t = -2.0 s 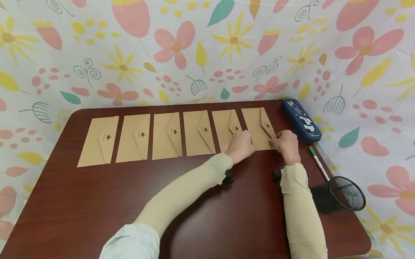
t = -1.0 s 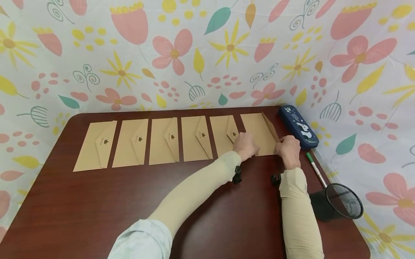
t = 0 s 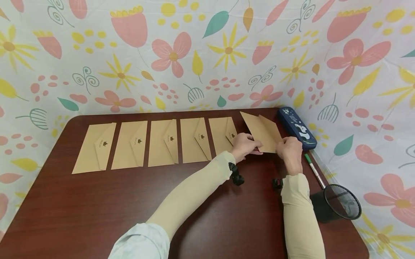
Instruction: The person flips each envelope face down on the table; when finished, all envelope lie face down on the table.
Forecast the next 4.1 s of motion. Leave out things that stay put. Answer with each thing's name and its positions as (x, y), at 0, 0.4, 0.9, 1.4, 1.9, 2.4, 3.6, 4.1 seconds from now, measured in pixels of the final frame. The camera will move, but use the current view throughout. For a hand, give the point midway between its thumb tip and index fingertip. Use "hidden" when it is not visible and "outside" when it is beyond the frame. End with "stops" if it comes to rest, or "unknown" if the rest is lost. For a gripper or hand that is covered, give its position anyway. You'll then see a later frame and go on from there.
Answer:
brown paper envelope: (262, 133) (259, 130) (259, 128) (264, 126) (259, 125) (255, 121) (258, 133) (257, 136)
left hand: (268, 144) (267, 142) (266, 140) (263, 141) (271, 132) (273, 136) (257, 145) (260, 148)
right hand: (287, 146) (285, 141) (280, 138) (283, 134) (276, 133) (268, 139) (277, 143) (278, 148)

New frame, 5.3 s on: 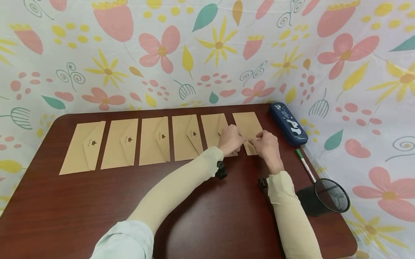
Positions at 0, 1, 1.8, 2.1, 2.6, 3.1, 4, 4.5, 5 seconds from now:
brown paper envelope: (216, 132) (218, 134) (221, 133) (222, 132) (222, 131) (222, 129) (228, 127) (224, 127) (220, 121)
left hand: (248, 142) (220, 141) (216, 145) (220, 143) (224, 137) (225, 137) (229, 142) (235, 130) (231, 138)
right hand: (260, 139) (242, 151) (249, 148) (248, 148) (247, 147) (242, 140) (246, 137) (236, 137) (227, 142)

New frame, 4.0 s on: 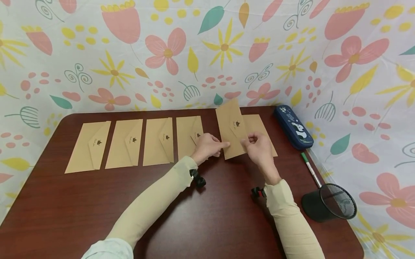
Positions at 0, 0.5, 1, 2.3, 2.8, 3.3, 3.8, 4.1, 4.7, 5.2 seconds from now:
brown paper envelope: (232, 129) (228, 129) (225, 123) (225, 135) stops
left hand: (233, 144) (239, 133) (235, 140) (222, 147) (224, 150) (224, 146) (222, 143) (213, 137) (196, 138) (189, 139)
right hand: (250, 140) (240, 139) (231, 144) (244, 142) (245, 146) (246, 150) (233, 141) (221, 144) (209, 155) (213, 154)

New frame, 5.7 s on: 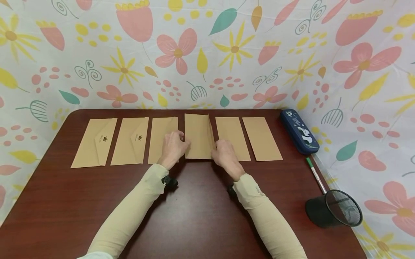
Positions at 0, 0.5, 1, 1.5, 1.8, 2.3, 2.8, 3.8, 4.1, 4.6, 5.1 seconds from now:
brown paper envelope: (198, 136) (200, 133) (200, 133) (202, 131) (202, 131) (206, 131) (203, 131) (199, 126) (199, 128) (201, 130) (201, 134)
left hand: (193, 139) (198, 139) (201, 139) (203, 140) (202, 139) (203, 141) (213, 135) (205, 141) (202, 141) (199, 143) (195, 147)
right hand: (223, 152) (225, 151) (219, 144) (220, 143) (219, 144) (222, 142) (214, 139) (205, 144) (212, 142) (218, 142) (218, 143)

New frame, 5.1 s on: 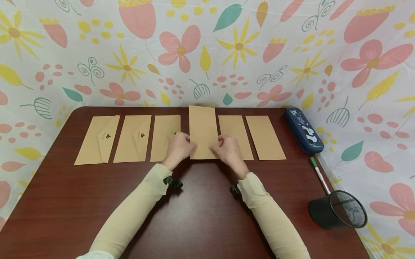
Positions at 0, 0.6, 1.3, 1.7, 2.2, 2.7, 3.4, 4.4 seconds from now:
left hand: (198, 146) (196, 148) (197, 149) (199, 144) (185, 140) (172, 141) (165, 142) (163, 143)
right hand: (220, 142) (221, 145) (221, 150) (214, 143) (195, 145) (183, 152) (184, 154) (193, 153)

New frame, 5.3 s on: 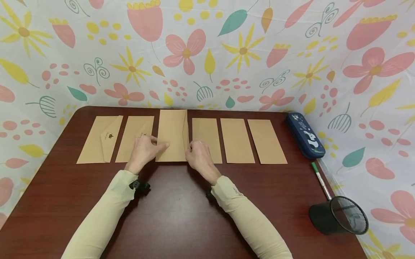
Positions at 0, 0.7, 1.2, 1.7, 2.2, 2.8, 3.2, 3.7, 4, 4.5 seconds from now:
brown paper envelope: (172, 135) (172, 132) (173, 132) (174, 132) (174, 130) (172, 126) (168, 126) (169, 128) (170, 129) (172, 135)
left hand: (170, 143) (170, 139) (170, 141) (170, 143) (182, 138) (182, 137) (174, 145) (172, 139) (171, 140) (168, 143)
right hand: (198, 152) (191, 146) (190, 146) (189, 146) (186, 145) (175, 148) (174, 147) (184, 144) (187, 142) (189, 145)

